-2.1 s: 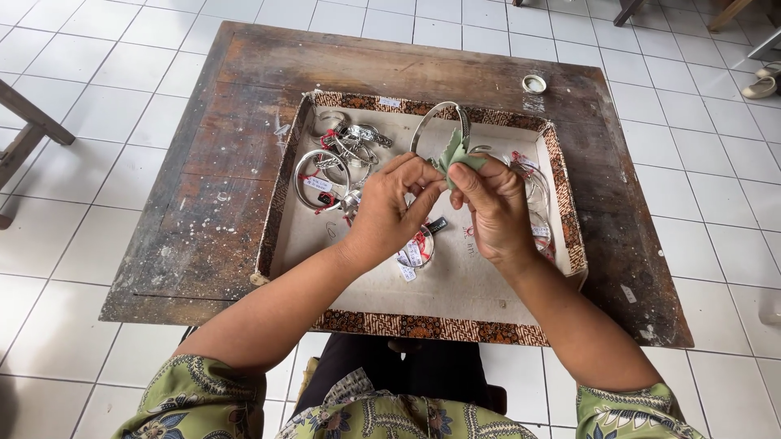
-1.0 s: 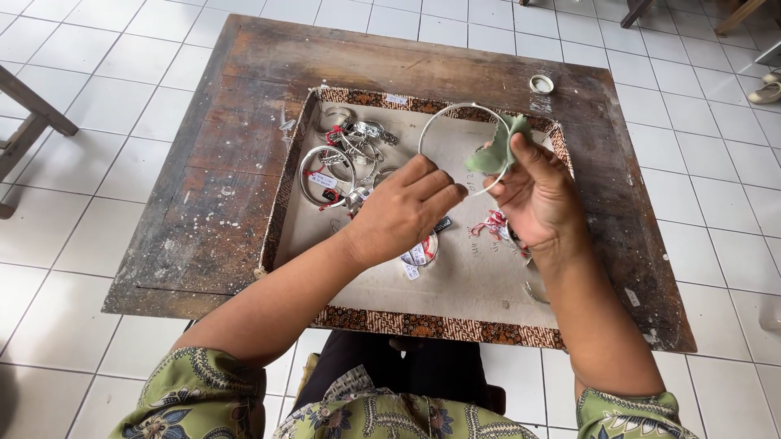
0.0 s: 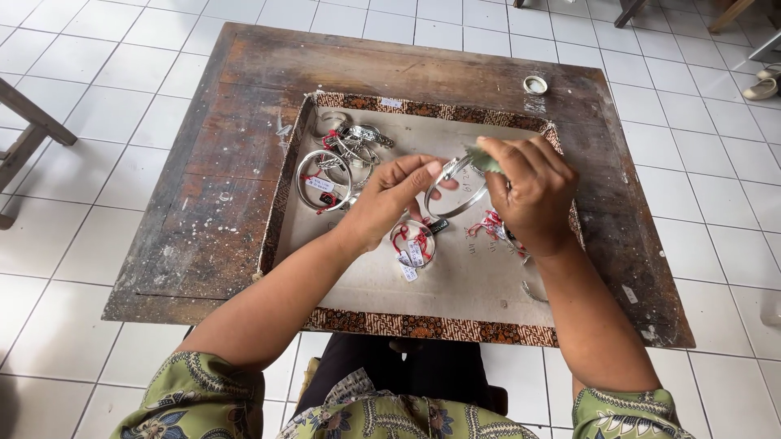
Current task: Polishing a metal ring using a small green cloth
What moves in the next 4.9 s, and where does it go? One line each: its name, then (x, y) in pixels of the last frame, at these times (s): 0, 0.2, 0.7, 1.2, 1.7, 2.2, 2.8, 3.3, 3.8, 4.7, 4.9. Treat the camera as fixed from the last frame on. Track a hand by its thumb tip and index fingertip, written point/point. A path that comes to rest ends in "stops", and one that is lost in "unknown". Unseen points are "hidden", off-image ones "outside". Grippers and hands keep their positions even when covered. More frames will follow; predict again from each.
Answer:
silver metal bangle: (456, 187) (456, 195) (448, 196) (439, 196) (444, 207) (455, 198) (463, 179) (443, 199) (458, 180) (462, 181) (455, 171)
small green cloth: (483, 159) (471, 162) (454, 164) (432, 159) (445, 169) (454, 163) (465, 148) (447, 163) (458, 149) stops
left hand: (439, 166)/(452, 167) (451, 184)/(458, 189) (445, 181)/(456, 191) (440, 190)/(443, 195) (446, 200)/(445, 208) (459, 199)/(454, 209) (458, 201)/(456, 207) (454, 193)/(449, 200) (454, 207)/(447, 214) (452, 205)/(444, 214) (447, 196)/(442, 203)
right hand: (493, 153)/(480, 141) (481, 158)/(468, 149) (468, 165)/(449, 145) (453, 201)/(430, 165) (457, 189)/(442, 180) (467, 168)/(459, 172) (485, 150)/(478, 147) (459, 177)/(453, 179) (470, 152)/(467, 146) (473, 154)/(473, 146) (474, 154)/(475, 144)

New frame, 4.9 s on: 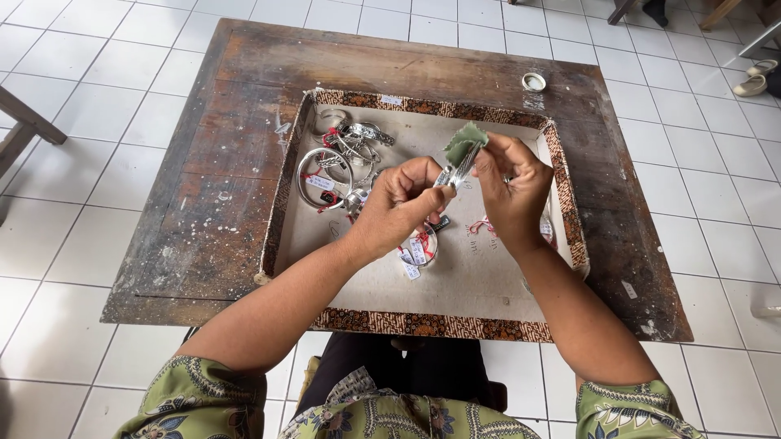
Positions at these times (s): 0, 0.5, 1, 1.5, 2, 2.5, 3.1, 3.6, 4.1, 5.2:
silver metal bangle: (459, 168) (439, 200) (454, 181) (459, 174) (450, 204) (467, 183) (476, 181) (477, 179) (470, 180) (469, 184)
small green cloth: (464, 144) (446, 152) (462, 151) (458, 150) (450, 166) (470, 148) (473, 144) (483, 141) (476, 143) (473, 152)
left hand: (451, 193)/(446, 201) (443, 186)/(439, 190) (452, 197)/(445, 203) (450, 197)/(443, 204) (448, 199)/(443, 209) (469, 206)/(468, 205) (476, 215)/(475, 221) (468, 203)/(470, 212) (469, 210)/(469, 219) (470, 182)/(475, 196)
right hand: (478, 151)/(478, 141) (457, 177)/(441, 170) (474, 154)/(465, 150) (472, 145)/(469, 144) (459, 172)/(448, 173) (481, 151)/(476, 150) (492, 141)/(488, 138) (496, 144)/(489, 145) (494, 146)/(486, 145) (489, 150)/(476, 145)

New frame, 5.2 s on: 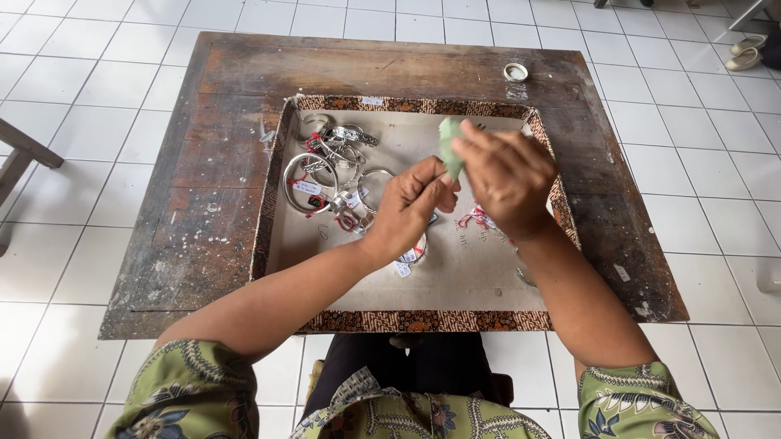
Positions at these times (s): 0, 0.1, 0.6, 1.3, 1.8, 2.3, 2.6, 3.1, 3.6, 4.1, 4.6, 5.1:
silver metal bangle: (449, 178) (463, 158) (451, 153) (458, 175) (454, 177) (462, 170) (455, 179) (461, 167) (451, 179) (470, 169) (455, 161) (452, 160)
small green cloth: (450, 146) (471, 124) (451, 121) (458, 135) (430, 173) (465, 127) (443, 149) (454, 139) (439, 153) (471, 129) (436, 156) (433, 146)
left hand: (450, 176)/(457, 190) (458, 185)/(464, 196) (441, 178)/(458, 191) (457, 211)/(459, 223) (443, 198)/(450, 218) (457, 205)/(460, 215) (445, 186)/(456, 200) (454, 199)/(457, 212) (443, 187)/(452, 204) (459, 202)/(462, 220) (441, 184)/(449, 200) (439, 185)/(442, 203)
right hand: (466, 143)/(452, 139) (490, 122)/(485, 114) (470, 122)/(458, 111) (476, 128)/(465, 122) (444, 185)/(434, 174) (488, 127)/(476, 115) (459, 151)/(451, 145) (460, 133)/(456, 128) (460, 155)/(451, 152) (496, 127)/(487, 123) (457, 176)/(437, 164) (455, 168)/(438, 159)

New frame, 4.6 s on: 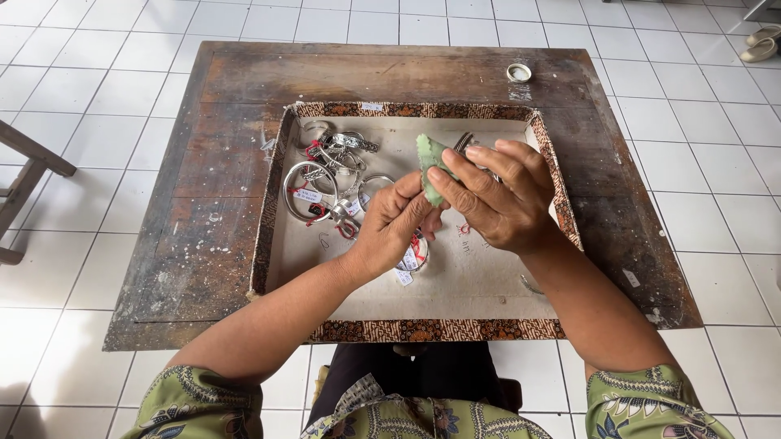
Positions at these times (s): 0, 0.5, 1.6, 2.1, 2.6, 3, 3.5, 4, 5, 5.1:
silver metal bangle: (451, 168) (449, 168) (466, 179) (446, 181) (457, 171) (449, 175) (432, 154) (450, 166) (449, 153) (450, 157)
small green cloth: (431, 165) (428, 154) (467, 123) (432, 155) (461, 129) (446, 144) (459, 140) (452, 135) (433, 147) (430, 150)
left hand: (438, 191)/(447, 207) (436, 193)/(440, 211) (465, 225)/(462, 226) (436, 187)/(446, 205) (447, 196)/(456, 214) (444, 195)/(450, 212) (397, 153)/(418, 157) (435, 184)/(448, 175) (438, 191)/(451, 184) (443, 196)/(454, 190)
right hand: (453, 185)/(433, 172) (451, 176)/(432, 167) (473, 134)/(474, 130) (448, 168)/(437, 162) (477, 141)/(461, 132) (462, 151)/(452, 144) (465, 146)/(465, 136) (461, 141)/(461, 135) (448, 152)/(465, 140) (437, 158)/(457, 126)

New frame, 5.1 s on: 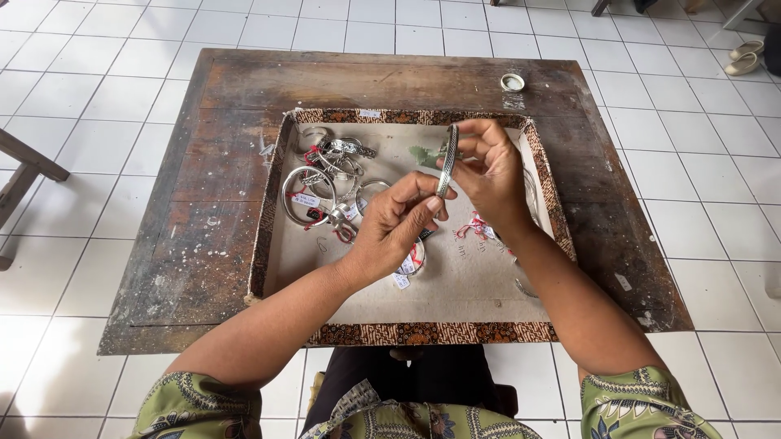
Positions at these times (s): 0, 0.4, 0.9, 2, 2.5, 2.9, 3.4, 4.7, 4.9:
silver metal bangle: (448, 162) (451, 167) (449, 163) (437, 150) (432, 147) (421, 179) (406, 170) (429, 153) (433, 158)
small green cloth: (428, 156) (434, 151) (433, 151) (458, 146) (451, 157) (453, 159) (455, 162) (472, 140) (473, 139)
left hand: (441, 200)/(452, 194) (444, 204)/(453, 200) (438, 200)/(449, 195) (412, 179)/(430, 179) (400, 167)/(424, 169) (436, 186)/(438, 155) (395, 153)/(430, 150) (395, 155)/(400, 125) (399, 157)/(405, 130)
right hand: (435, 164)/(455, 132) (435, 160)/(442, 148) (439, 164)/(442, 137) (450, 152)/(450, 137) (443, 163)/(435, 155) (439, 167)/(434, 146) (455, 173)/(433, 155) (483, 142)/(462, 139) (486, 133)/(468, 134)

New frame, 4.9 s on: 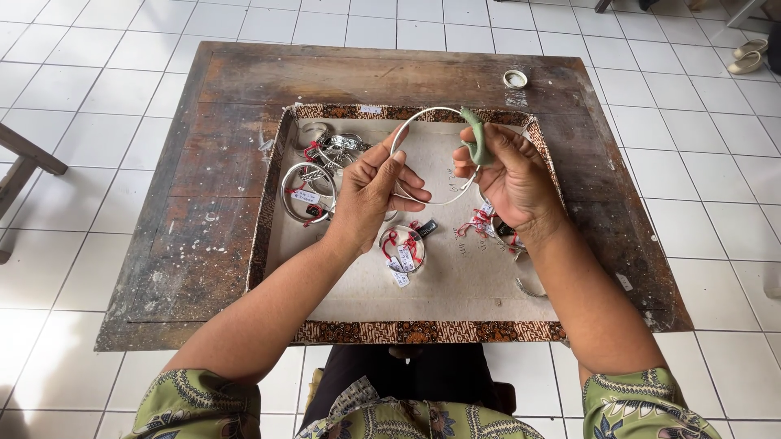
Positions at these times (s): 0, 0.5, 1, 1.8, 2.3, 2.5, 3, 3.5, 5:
silver metal bangle: (434, 155) (422, 149) (427, 154) (408, 168) (407, 170) (408, 167) (437, 165) (424, 170) (419, 175)
small green cloth: (476, 137) (464, 149) (451, 160) (435, 189) (445, 192) (437, 184) (456, 179) (437, 180) (425, 181)
left hand: (401, 154)/(407, 127) (393, 153)/(401, 133) (408, 165)/(407, 141) (396, 150)/(401, 151) (392, 150)/(402, 130) (392, 149)/(396, 132) (419, 131)/(426, 134) (403, 135)/(414, 134) (398, 140)/(415, 143)
right hand: (489, 131)/(470, 131) (470, 144)/(453, 142) (457, 160)/(443, 165) (433, 182)/(436, 196) (424, 193)/(432, 198) (428, 184)/(425, 184) (453, 150)/(441, 174) (438, 179)/(431, 178) (423, 173)/(417, 167)

